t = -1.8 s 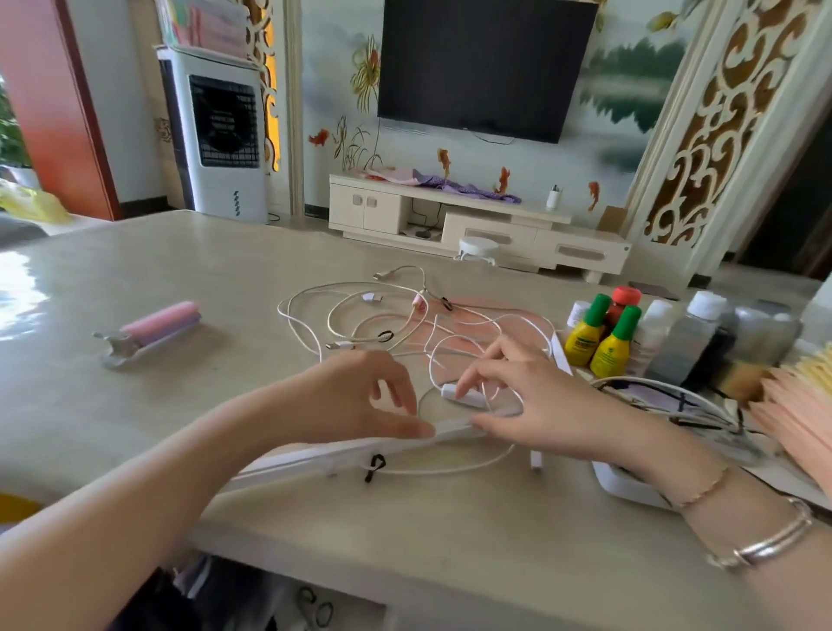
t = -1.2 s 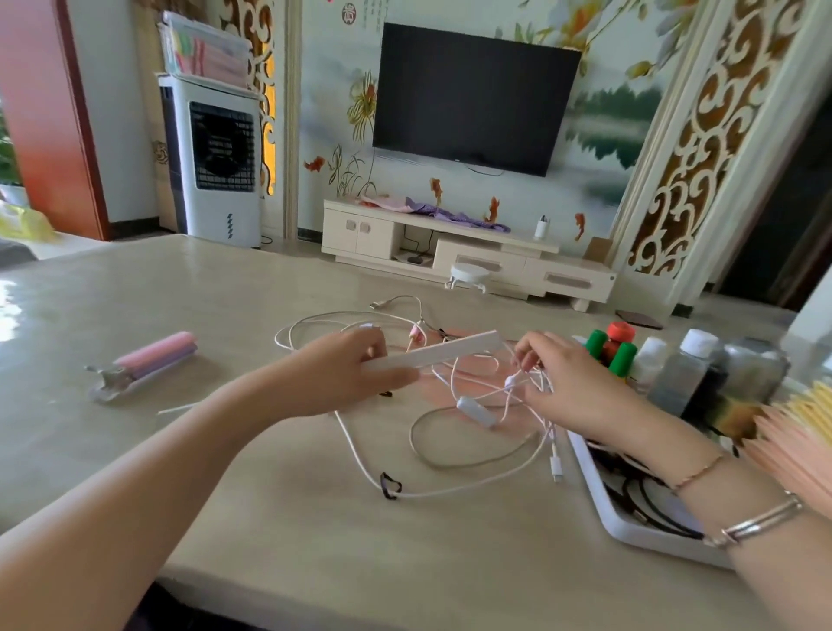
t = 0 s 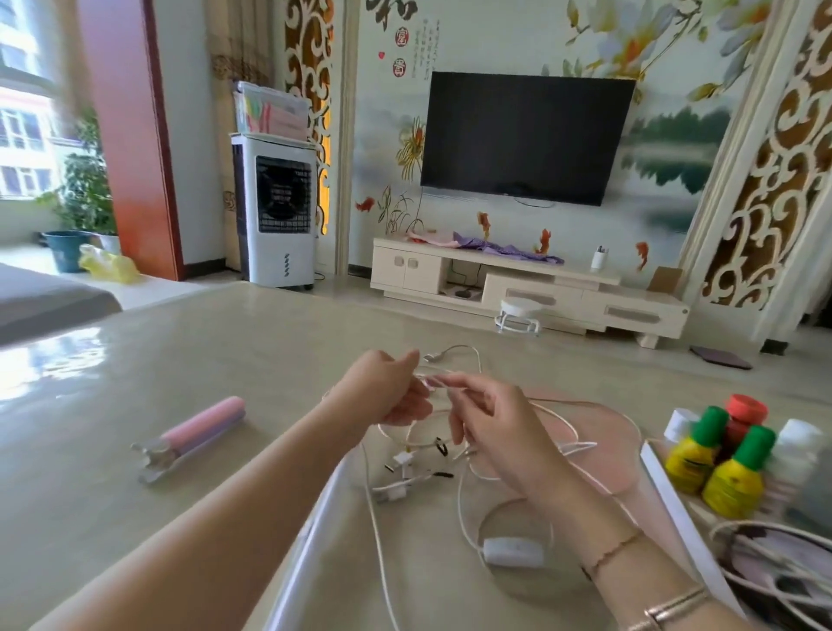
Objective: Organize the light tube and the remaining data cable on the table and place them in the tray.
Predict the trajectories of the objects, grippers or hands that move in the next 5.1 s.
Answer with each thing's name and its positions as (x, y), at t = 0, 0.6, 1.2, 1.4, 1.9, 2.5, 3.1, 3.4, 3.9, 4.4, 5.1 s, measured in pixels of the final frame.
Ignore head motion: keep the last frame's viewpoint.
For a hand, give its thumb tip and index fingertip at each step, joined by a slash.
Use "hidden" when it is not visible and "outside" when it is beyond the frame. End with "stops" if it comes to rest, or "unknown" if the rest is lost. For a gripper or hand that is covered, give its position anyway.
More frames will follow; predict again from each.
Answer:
white light tube with cord: (316, 518) (312, 554) (379, 573) (373, 563) (377, 594) (386, 566) (375, 566) (376, 559) (367, 594) (382, 600) (390, 618)
left hand: (415, 354)/(427, 393) (450, 402)/(451, 370) (472, 394)/(502, 409) (451, 384)/(473, 398) (495, 401)/(516, 415) (444, 359)/(457, 367) (431, 364)/(444, 368) (433, 362)/(446, 364) (465, 399)/(473, 422) (529, 429)/(513, 458) (545, 426)/(526, 455)
right hand: (447, 385)/(426, 375) (518, 380)/(496, 383) (585, 370)/(571, 390) (582, 385)/(582, 407) (536, 392)/(540, 390) (494, 445)/(486, 432) (469, 462)/(480, 463) (543, 395)/(542, 400) (519, 424)/(512, 421) (522, 398)/(528, 388) (565, 359)/(542, 362)

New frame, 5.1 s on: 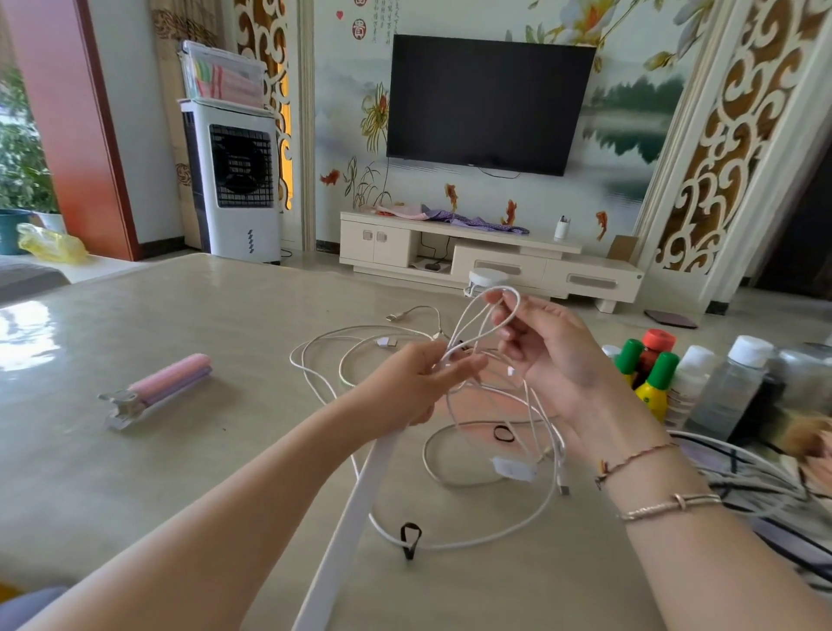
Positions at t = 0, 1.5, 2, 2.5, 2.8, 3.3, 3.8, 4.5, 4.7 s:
white light tube with cord: (351, 520) (335, 501) (348, 514) (341, 506) (327, 502) (327, 503) (322, 515) (322, 513) (325, 519)
left hand: (483, 355)/(470, 383) (406, 313)/(415, 333) (438, 340)/(442, 360) (417, 321)/(420, 347) (389, 312)/(396, 334) (387, 316)/(396, 336) (422, 348)/(417, 374) (420, 347)/(441, 361) (413, 361)/(436, 367)
right hand: (501, 297)/(482, 300) (513, 342)/(515, 337) (464, 346)/(440, 339) (530, 332)/(514, 337) (541, 350)/(535, 330) (431, 370)/(425, 384) (438, 379)/(421, 380) (480, 329)/(490, 341) (502, 304)/(498, 331)

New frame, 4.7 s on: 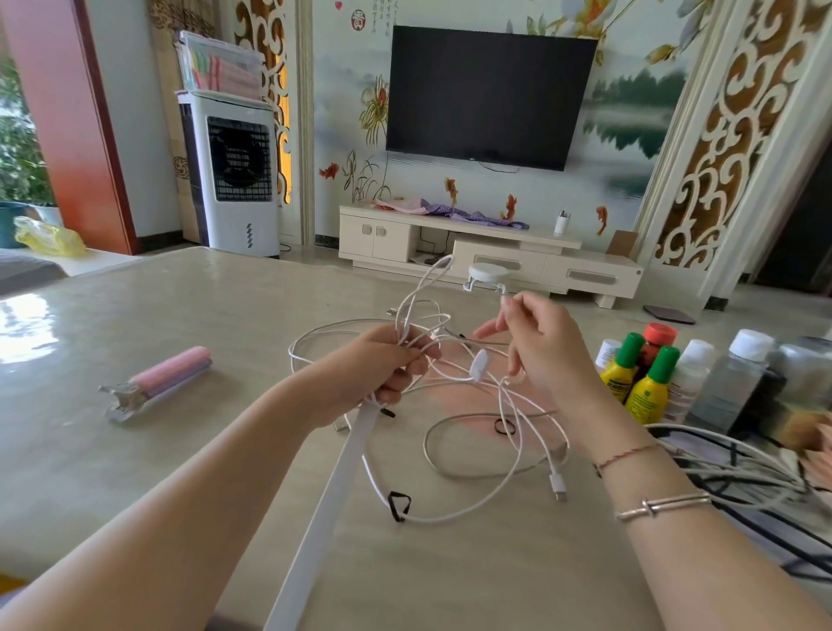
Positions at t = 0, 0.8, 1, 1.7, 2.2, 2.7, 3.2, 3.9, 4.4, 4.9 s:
white light tube with cord: (326, 510) (337, 503) (331, 514) (330, 498) (326, 489) (323, 511) (327, 511) (326, 500) (324, 521) (319, 517)
black elastic band: (399, 506) (399, 506) (399, 506) (399, 506) (460, 449) (455, 457) (455, 457) (444, 414) (419, 391) (419, 390)
left hand: (414, 354)/(436, 360) (437, 304)/(450, 328) (476, 345)/(442, 364) (391, 288)/(396, 315) (353, 284)/(359, 306) (418, 328)/(417, 356) (417, 313)/(412, 333) (363, 295)/(376, 309) (456, 363)/(438, 391) (423, 355)/(413, 367)
right hand: (502, 297)/(499, 324) (488, 297)/(466, 316) (478, 302)/(466, 302) (430, 385)/(424, 384) (475, 365)/(495, 376) (454, 334)/(446, 358) (451, 363)/(467, 372) (467, 387)/(452, 384) (473, 366)/(457, 342) (501, 308)/(504, 310)

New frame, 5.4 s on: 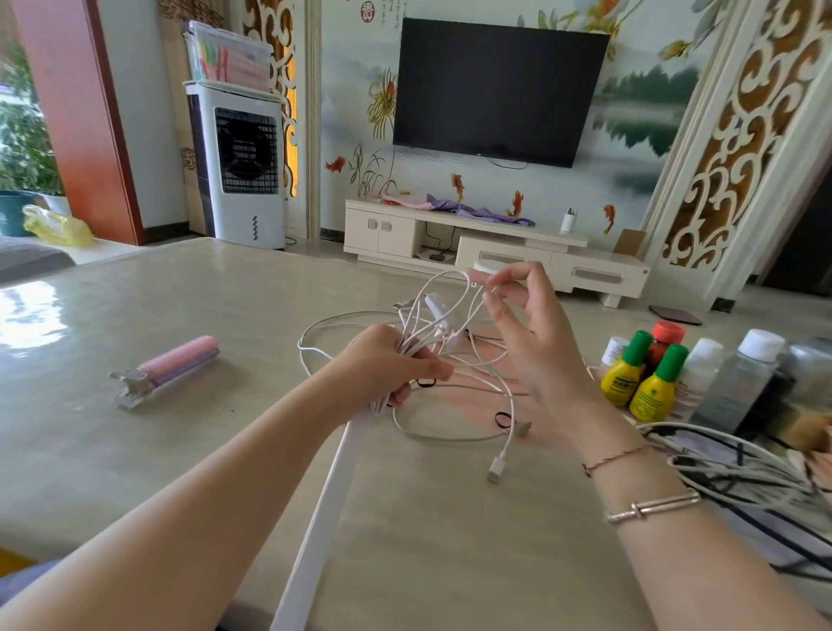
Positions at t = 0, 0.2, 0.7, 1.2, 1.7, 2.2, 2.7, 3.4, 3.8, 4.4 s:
white light tube with cord: (326, 507) (325, 508) (327, 498) (335, 498) (337, 509) (345, 492) (333, 469) (276, 460) (290, 474) (315, 473)
black elastic band: (426, 381) (425, 381) (419, 347) (424, 347) (416, 390) (400, 359) (380, 319) (290, 322) (365, 395) (367, 404)
left hand: (454, 371)/(435, 376) (453, 372)/(432, 376) (444, 325)/(440, 340) (444, 326)/(441, 343) (462, 330)/(460, 363) (419, 277)/(416, 314) (368, 227)/(365, 267) (317, 248)/(304, 269) (363, 295)/(360, 318) (402, 294)/(410, 319)
right hand: (485, 290)/(490, 288) (491, 301)/(495, 297) (461, 342)/(468, 324) (499, 288)/(477, 307) (485, 304)/(488, 333) (470, 337)/(452, 321) (356, 395)/(364, 392) (423, 336)/(422, 355) (431, 309)/(415, 315) (428, 283)/(417, 294)

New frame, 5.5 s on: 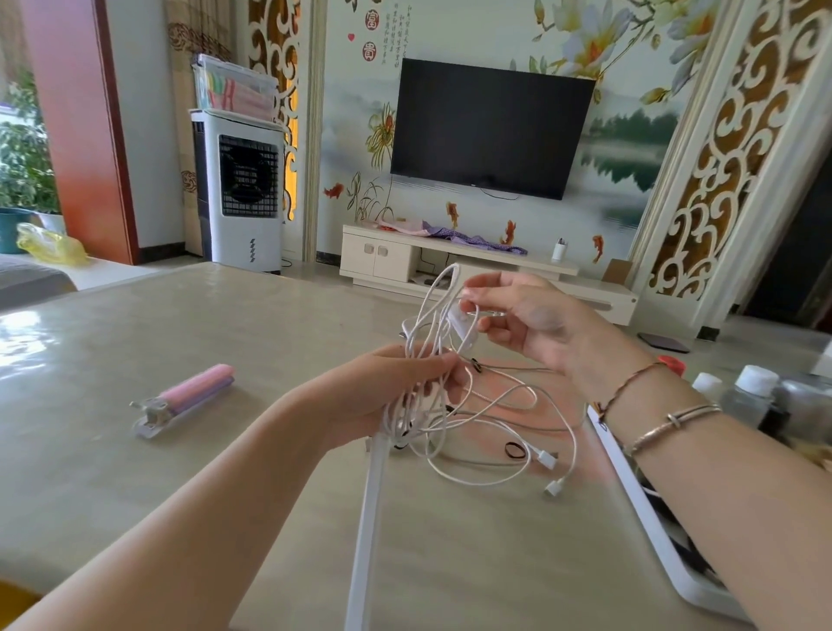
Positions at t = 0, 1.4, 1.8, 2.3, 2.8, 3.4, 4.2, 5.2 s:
white light tube with cord: (367, 527) (385, 518) (392, 525) (376, 501) (381, 517) (384, 513) (382, 519) (373, 554)
black elastic band: (402, 436) (445, 401) (448, 357) (453, 350) (449, 341) (458, 336) (487, 356) (488, 410)
left hand: (458, 358)/(470, 388) (437, 330)/(448, 343) (447, 342)/(453, 349) (413, 336)/(413, 340) (424, 328)/(415, 337) (418, 347)/(429, 330) (446, 380)/(441, 397) (423, 413)/(451, 420)
right hand: (460, 298)/(463, 287) (444, 397)/(444, 406) (444, 361)/(446, 364) (484, 351)/(506, 352) (463, 319)/(463, 370) (457, 321)/(445, 344) (493, 332)/(468, 341) (472, 394)/(451, 370)

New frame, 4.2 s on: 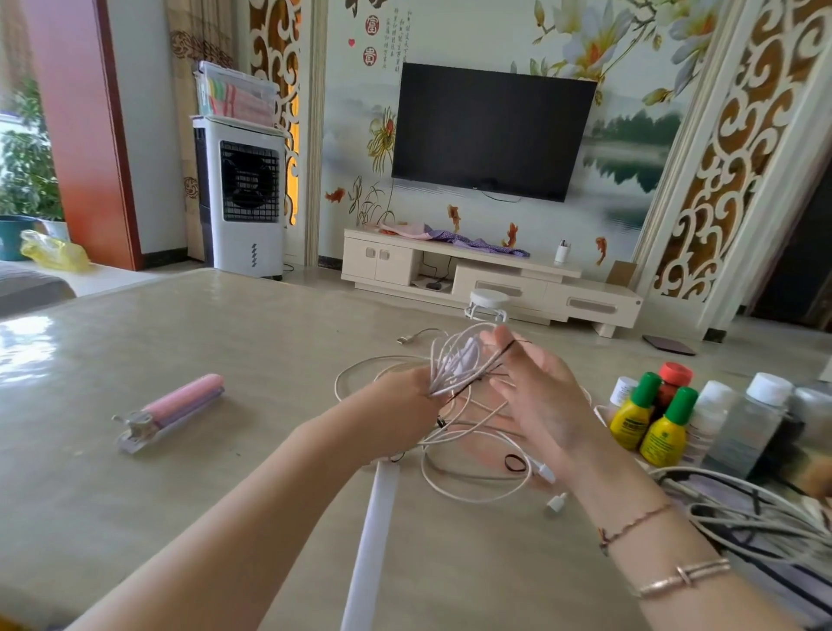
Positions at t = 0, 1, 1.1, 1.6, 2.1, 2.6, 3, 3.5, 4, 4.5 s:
white light tube with cord: (373, 540) (363, 578) (361, 584) (351, 568) (345, 561) (345, 571) (349, 566) (362, 575) (370, 563) (429, 537)
black elastic band: (484, 366) (484, 424) (470, 420) (469, 408) (449, 415) (433, 427) (439, 436) (445, 405) (438, 335) (366, 248)
left hand: (441, 390)/(436, 409) (418, 426)/(447, 433) (416, 428)/(438, 435) (405, 444)/(411, 463) (415, 426)/(417, 451) (409, 424)/(397, 433) (446, 444)/(434, 411) (453, 406)/(446, 397) (450, 352)/(441, 357) (382, 258)/(379, 267)
right hand: (489, 342)/(465, 349) (467, 408)/(446, 380) (453, 401)/(440, 393) (465, 388)/(442, 365) (433, 430)/(424, 420) (415, 429)/(404, 423) (435, 451)/(440, 442) (454, 405)/(449, 390) (481, 389)/(500, 422) (393, 451)/(370, 459)

